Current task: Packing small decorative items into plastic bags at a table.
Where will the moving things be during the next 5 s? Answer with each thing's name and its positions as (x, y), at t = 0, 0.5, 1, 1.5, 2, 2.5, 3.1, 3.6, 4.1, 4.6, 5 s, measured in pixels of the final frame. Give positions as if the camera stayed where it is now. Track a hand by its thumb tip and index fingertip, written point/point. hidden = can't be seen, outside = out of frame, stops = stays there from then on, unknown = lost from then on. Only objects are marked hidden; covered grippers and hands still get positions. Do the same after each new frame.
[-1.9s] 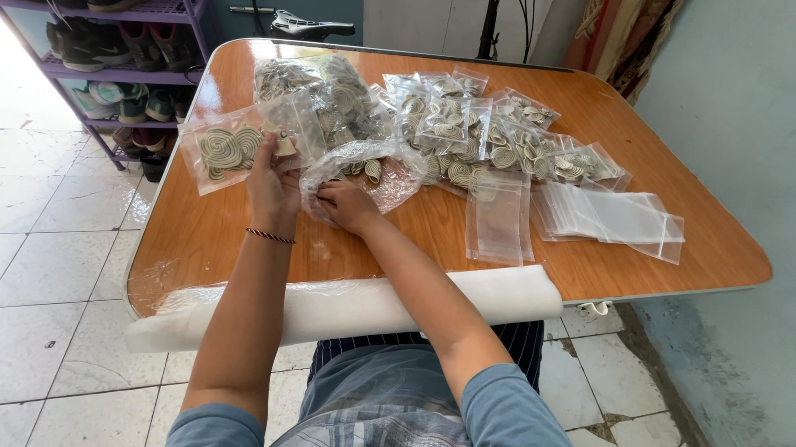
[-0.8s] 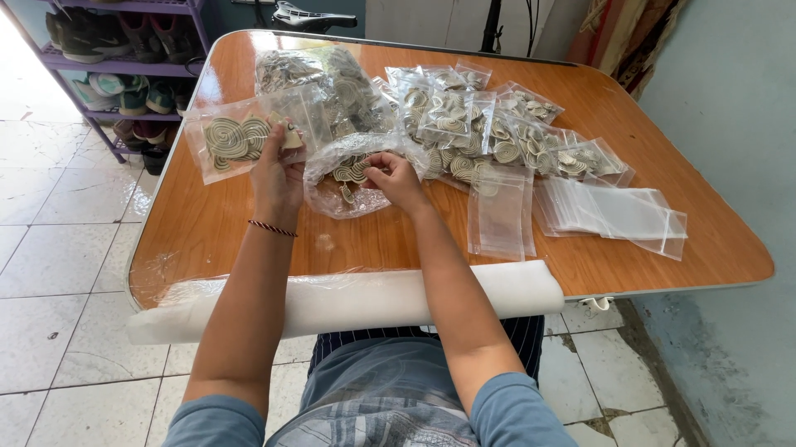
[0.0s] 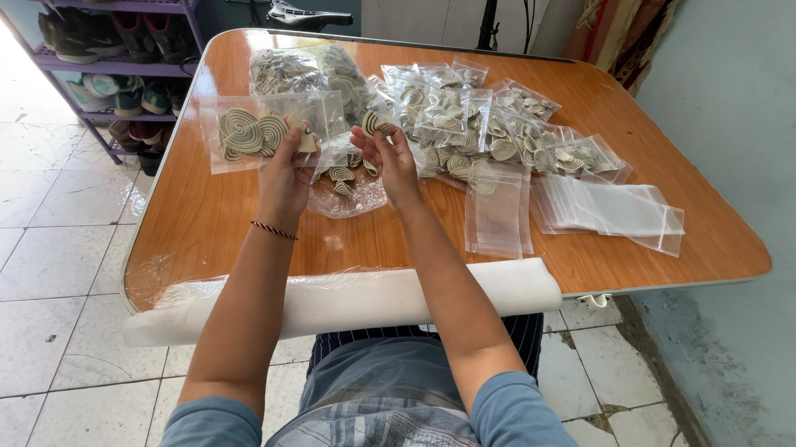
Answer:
clear zip bag of spiral pieces: (272, 130) (281, 133) (284, 133) (284, 133) (288, 134) (289, 133) (293, 133) (293, 136) (305, 141) stops
striped spiral piece: (376, 124) (367, 129) (370, 132) (366, 134) (370, 138) (376, 139) (365, 144) (357, 145) (352, 148) (348, 149) (345, 146)
left hand: (298, 125)/(297, 119) (312, 131)/(302, 123) (313, 131)/(304, 126) (314, 134)/(303, 125) (317, 137)/(309, 125) (317, 137)/(307, 124) (322, 138)/(311, 125) (321, 138)/(315, 128) (333, 151)/(326, 142) (332, 148)/(326, 151) (340, 148)/(333, 151)
right hand: (378, 133)/(376, 128) (372, 140)/(372, 133) (373, 141)/(372, 135) (371, 144)/(374, 137) (373, 146)/(373, 144) (377, 147)/(377, 150) (367, 151)/(370, 153) (361, 154)/(364, 152) (359, 160)/(362, 153) (360, 159)/(364, 144) (359, 162)/(359, 142)

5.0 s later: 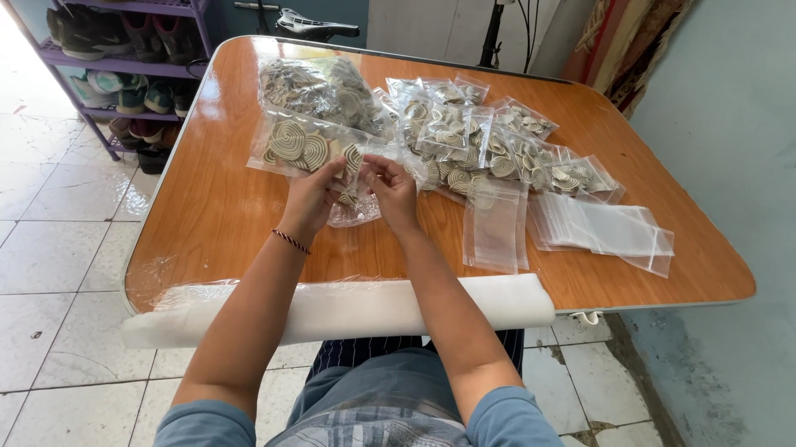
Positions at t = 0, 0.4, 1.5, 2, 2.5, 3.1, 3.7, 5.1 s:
clear zip bag of spiral pieces: (316, 150) (320, 153) (316, 146) (351, 139) (344, 208) (356, 205) (356, 206) (349, 204)
striped spiral piece: (352, 158) (354, 154) (340, 141) (383, 124) hidden hidden hidden hidden
left hand: (347, 159)/(340, 162) (353, 162)/(348, 164) (349, 158)/(345, 151) (270, 125)/(290, 128) (344, 163)/(345, 154) (361, 175)/(358, 166) (363, 171)/(359, 162) (341, 156)/(343, 160)
right hand: (365, 174)/(366, 155) (367, 171)/(368, 163) (356, 170)/(365, 162) (408, 152)/(430, 134) (370, 166)/(371, 164) (368, 170)/(370, 166) (370, 169)/(370, 166) (384, 165)/(380, 167)

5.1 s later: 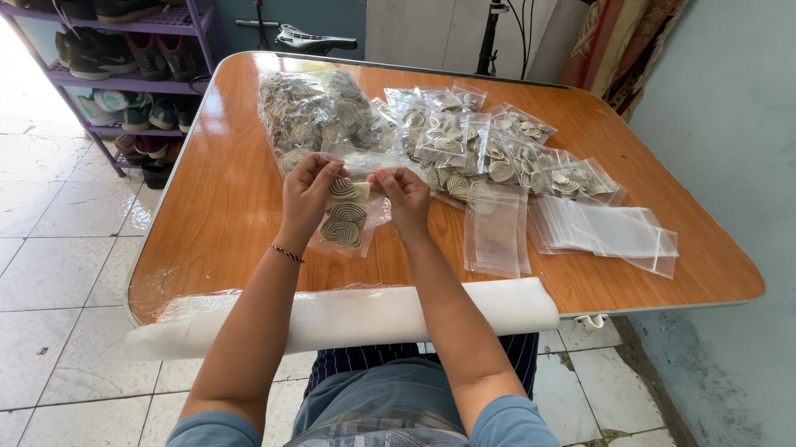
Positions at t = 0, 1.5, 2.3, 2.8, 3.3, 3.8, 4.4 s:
clear zip bag of spiral pieces: (347, 211) (321, 177) (465, 141) (442, 138) stops
left hand: (337, 163)/(339, 167) (278, 144)/(280, 150) (319, 151)/(331, 149) (346, 163)/(352, 161) (349, 168)/(352, 163) (355, 170)/(356, 165) (362, 176)/(359, 166)
right hand: (380, 171)/(377, 173) (336, 223)/(336, 208) (484, 161)/(489, 169) (433, 167)/(450, 160) (446, 198)/(483, 166) (456, 205)/(494, 177) (461, 182)/(454, 162)

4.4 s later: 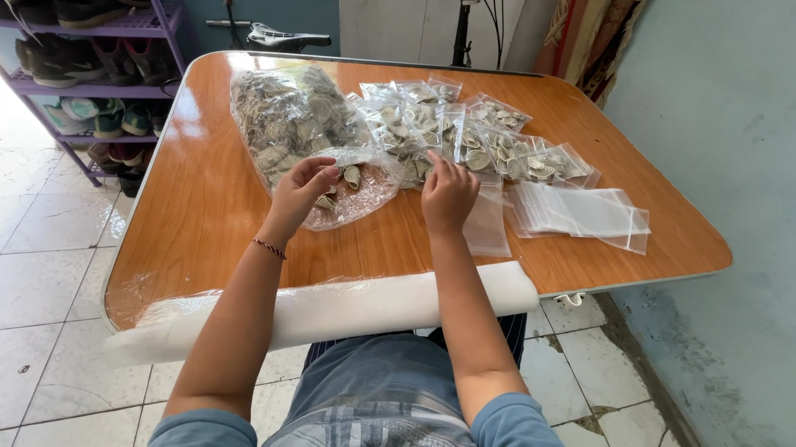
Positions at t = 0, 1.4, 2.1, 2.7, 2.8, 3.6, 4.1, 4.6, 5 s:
empty clear zip bag: (478, 205) (389, 138) (397, 145) (397, 151) (399, 154) (398, 185) (396, 190) (398, 179) (400, 164)
left hand: (335, 172)/(333, 162) (349, 173)/(359, 167) (364, 207)/(372, 200) (366, 216)/(372, 213) (371, 220)/(376, 216) (358, 230)/(362, 231) (357, 227)/(363, 231) (380, 219)/(384, 218) (393, 213)/(391, 208)
right hand: (437, 174)/(428, 154) (356, 189)/(366, 168) (367, 197)/(379, 189) (373, 202)/(380, 194) (379, 205)/(385, 197) (378, 225)/(384, 213) (378, 232)/(381, 217) (385, 224)/(392, 211) (400, 213)/(398, 199)

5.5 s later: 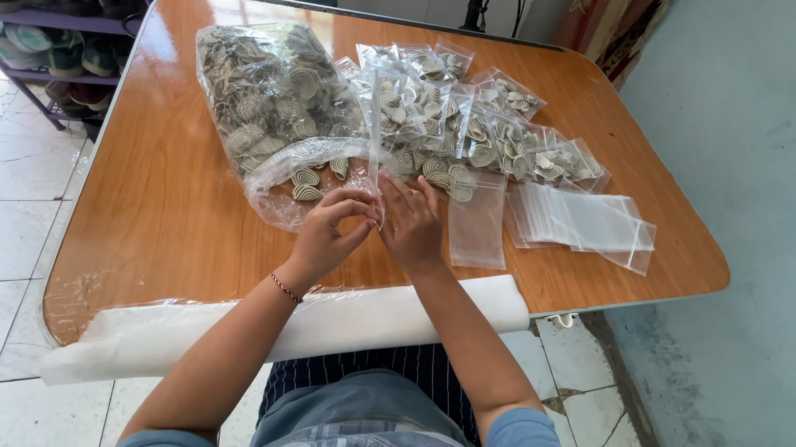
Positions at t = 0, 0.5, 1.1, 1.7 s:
empty clear zip bag: (374, 149) (372, 153) (390, 148) (381, 181)
left hand: (375, 221)/(374, 217) (375, 225)/(375, 222) (361, 208)/(356, 179) (312, 179)/(294, 143)
right hand: (383, 206)/(377, 179) (376, 204)/(374, 178) (401, 200)/(387, 182) (396, 210)/(388, 203)

